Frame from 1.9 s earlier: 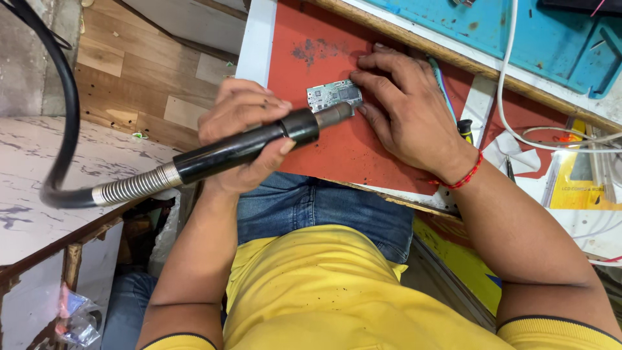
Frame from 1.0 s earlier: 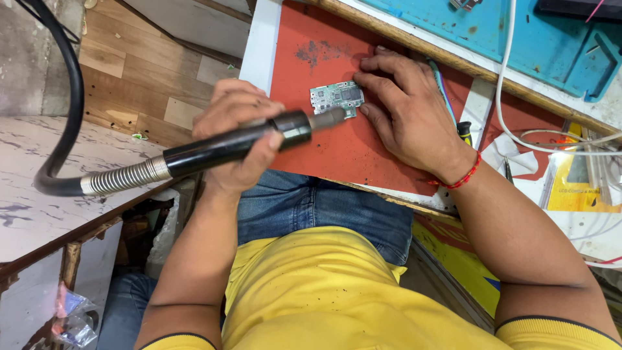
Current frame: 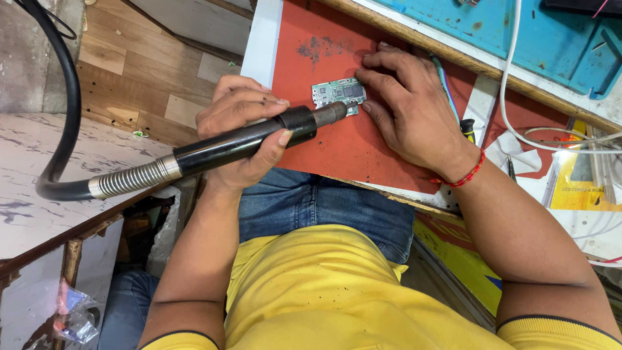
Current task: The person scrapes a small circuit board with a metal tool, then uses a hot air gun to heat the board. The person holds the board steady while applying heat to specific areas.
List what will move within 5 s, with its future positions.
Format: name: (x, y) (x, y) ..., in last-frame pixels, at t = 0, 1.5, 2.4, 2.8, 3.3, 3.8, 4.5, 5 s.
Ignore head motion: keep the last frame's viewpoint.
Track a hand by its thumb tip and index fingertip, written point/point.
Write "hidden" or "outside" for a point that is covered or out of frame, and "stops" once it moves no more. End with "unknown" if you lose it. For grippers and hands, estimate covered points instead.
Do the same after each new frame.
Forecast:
left hand: (291, 132)/(283, 109) (290, 122)/(279, 96) (287, 129)/(278, 105) (284, 125)/(273, 101) (287, 132)/(279, 109) (280, 125)/(273, 104) (282, 117)/(269, 94) (285, 121)/(275, 97)

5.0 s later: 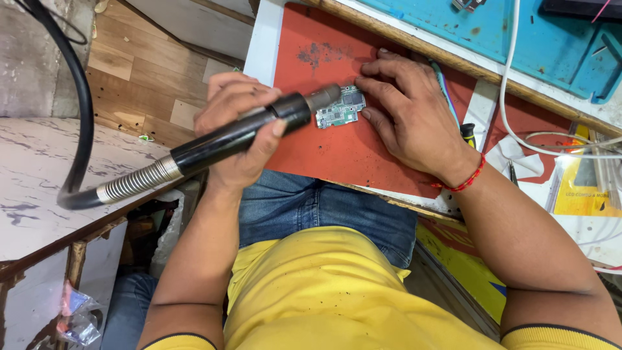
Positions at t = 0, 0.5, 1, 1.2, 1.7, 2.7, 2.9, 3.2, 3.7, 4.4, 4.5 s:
left hand: (287, 125)/(277, 101) (287, 133)/(279, 108) (286, 140)/(283, 118) (287, 133)/(280, 112) (280, 120)/(269, 99) (288, 136)/(280, 111) (286, 137)/(281, 116) (283, 130)/(277, 105) stops

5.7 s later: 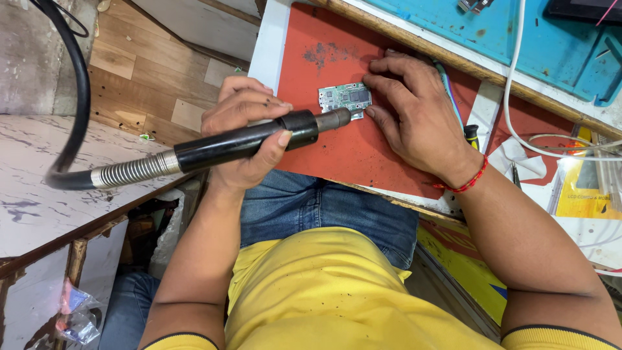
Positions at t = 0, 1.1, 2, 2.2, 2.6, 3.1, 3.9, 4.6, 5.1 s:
black hot air gun with metal nozzle: (233, 146) (228, 135) (224, 130) (232, 135) (231, 139) (225, 132) (242, 141) (235, 144) (232, 137)
left hand: (292, 132)/(285, 111) (285, 118)/(276, 96) (282, 110)/(273, 90) (292, 113)/(281, 93) (287, 116)/(278, 93) (285, 104)/(274, 83) (297, 129)/(291, 106) (294, 139)/(290, 113) (286, 124)/(277, 101)

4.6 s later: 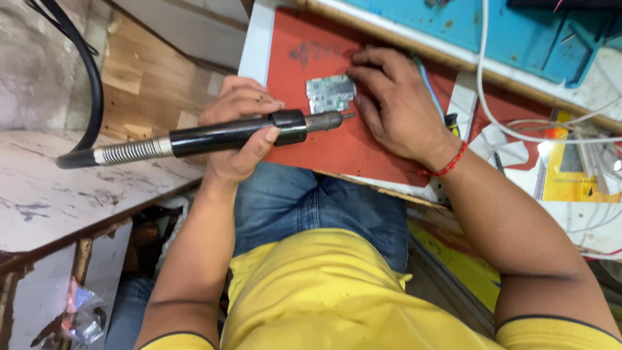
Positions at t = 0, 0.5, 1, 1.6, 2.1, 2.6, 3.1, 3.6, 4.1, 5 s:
black hot air gun with metal nozzle: (225, 137) (223, 132) (224, 127) (226, 135) (220, 129) (219, 125) stops
left hand: (280, 131)/(277, 108) (272, 118)/(265, 98) (271, 106)/(262, 88) (276, 120)/(271, 100) (272, 108)/(264, 94) (267, 102)/(261, 87) (270, 100)/(261, 84) (275, 107)/(268, 87) stops

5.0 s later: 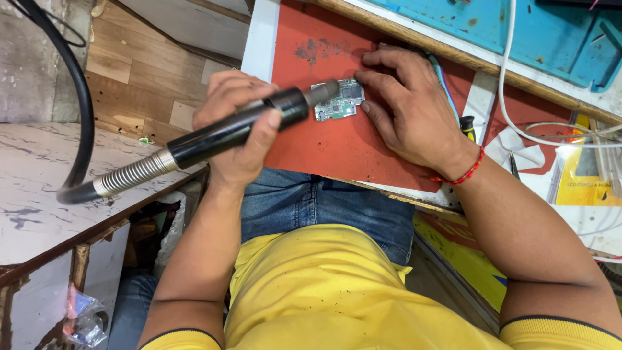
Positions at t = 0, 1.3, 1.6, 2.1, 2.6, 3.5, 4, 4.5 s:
left hand: (280, 115)/(271, 96) (281, 127)/(271, 105) (276, 110)/(264, 90) (275, 108)/(264, 89) (280, 113)/(269, 94) (273, 113)/(263, 96) (279, 116)/(271, 97) (289, 130)/(278, 106)

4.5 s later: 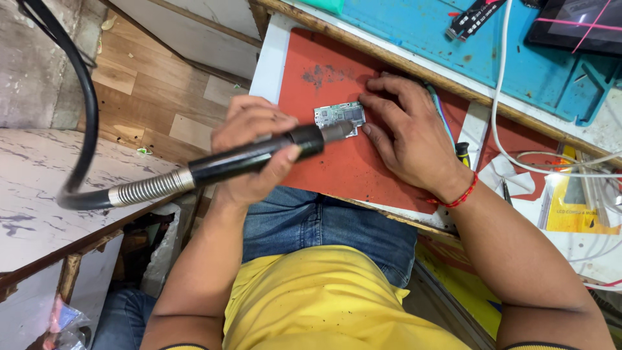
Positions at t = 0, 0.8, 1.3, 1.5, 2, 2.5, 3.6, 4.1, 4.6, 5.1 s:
black hot air gun with metal nozzle: (244, 159) (239, 151) (237, 149) (234, 149) (232, 153) (247, 155) (239, 152) (244, 160) (245, 160) (240, 155)
left hand: (298, 152)/(289, 128) (291, 131)/(280, 111) (290, 132)/(281, 116) (287, 131)/(277, 112) (286, 141)/(278, 122) (299, 146)/(287, 124) (291, 136)/(281, 116) (299, 150)/(290, 128) (297, 151)/(291, 133) (292, 137)/(284, 121)

